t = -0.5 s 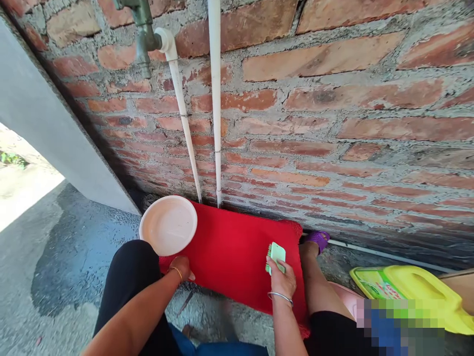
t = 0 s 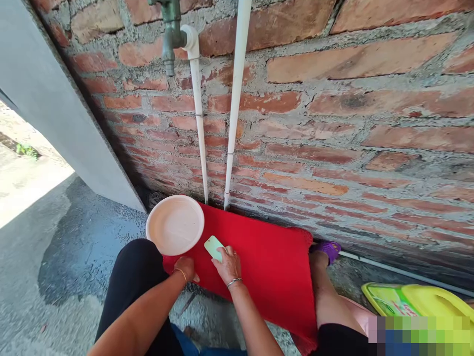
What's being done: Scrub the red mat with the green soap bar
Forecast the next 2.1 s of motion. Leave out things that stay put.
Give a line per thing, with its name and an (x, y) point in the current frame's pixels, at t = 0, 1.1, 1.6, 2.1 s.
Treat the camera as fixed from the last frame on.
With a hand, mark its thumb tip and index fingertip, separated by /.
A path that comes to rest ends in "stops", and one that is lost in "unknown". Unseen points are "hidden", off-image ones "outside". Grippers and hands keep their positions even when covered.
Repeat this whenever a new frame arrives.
light green soap bar: (216, 248) (210, 237) (261, 248) (244, 234)
right hand: (217, 259)/(218, 251) (208, 247)/(210, 239) (255, 254)/(262, 249) (236, 238)/(244, 237)

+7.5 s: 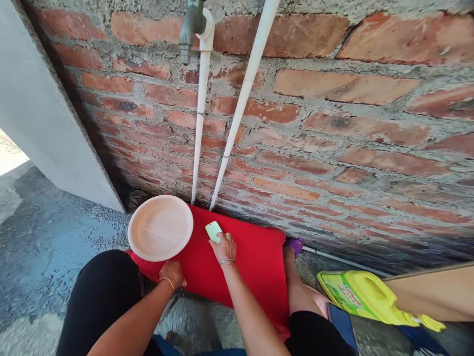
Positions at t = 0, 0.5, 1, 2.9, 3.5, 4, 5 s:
light green soap bar: (215, 232) (295, 269) (201, 249) (222, 274) (201, 275) (205, 280) (215, 290)
right hand: (212, 242)/(216, 236) (282, 269)/(289, 272) (198, 261)/(203, 254) (218, 290)/(222, 273) (202, 293)/(204, 276) unknown

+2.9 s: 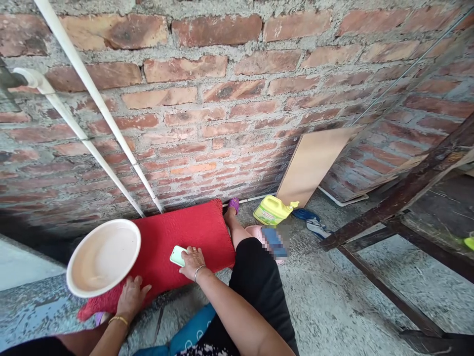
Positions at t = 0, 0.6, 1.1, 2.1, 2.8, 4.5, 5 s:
light green soap bar: (179, 256) (162, 270) (167, 271) (177, 272) (225, 249) (143, 267) (154, 263)
left hand: (146, 284)/(141, 279) (146, 302)/(149, 274) (147, 303)/(151, 273) (151, 298)/(151, 273) (152, 300)/(152, 273) (132, 298)/(138, 295) unknown
right hand: (179, 270)/(180, 256) (166, 283)/(166, 269) unknown

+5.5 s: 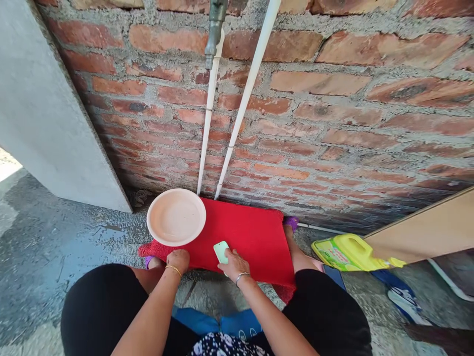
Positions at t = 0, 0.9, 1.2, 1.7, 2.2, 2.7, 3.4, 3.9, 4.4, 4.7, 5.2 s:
light green soap bar: (222, 253) (243, 263) (244, 256) (267, 261) (246, 252) (241, 247) (243, 248) (251, 250) (265, 251) (256, 249) (241, 245)
right hand: (220, 265)/(223, 256) (246, 280)/(244, 266) (243, 271)/(245, 261) (263, 271)/(264, 261) (251, 263)/(254, 256) (242, 260)/(243, 250) (244, 263)/(245, 250) (250, 262)/(253, 251) (261, 261)/(264, 253) (254, 261)/(256, 251) (241, 256)/(243, 248)

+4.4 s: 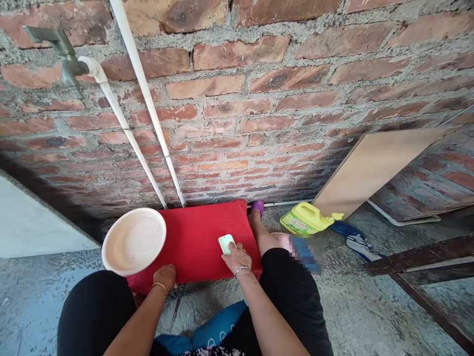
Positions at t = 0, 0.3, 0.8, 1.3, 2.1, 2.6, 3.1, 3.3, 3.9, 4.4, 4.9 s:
light green soap bar: (227, 245) (219, 246) (204, 247) (215, 244) (210, 248) (208, 248) (222, 245) (223, 247) (219, 239) (208, 244) (206, 244)
right hand: (224, 257)/(227, 247) (218, 259)/(220, 247) (205, 259)/(207, 249) (214, 256)/(217, 248) (211, 260)/(213, 251) (207, 261)/(210, 251) (217, 256)/(222, 248) (220, 260)/(223, 248) (218, 252)/(220, 242) (209, 257)/(210, 246) (208, 257)/(209, 246)

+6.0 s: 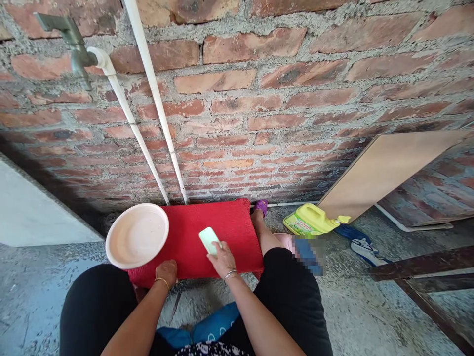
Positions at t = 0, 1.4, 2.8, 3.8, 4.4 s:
light green soap bar: (210, 240) (190, 245) (202, 237) (218, 231) (215, 234)
right hand: (210, 255)/(211, 244) (195, 257)/(194, 246) (204, 249)/(203, 240) (218, 242)/(219, 234) (214, 245)/(216, 236)

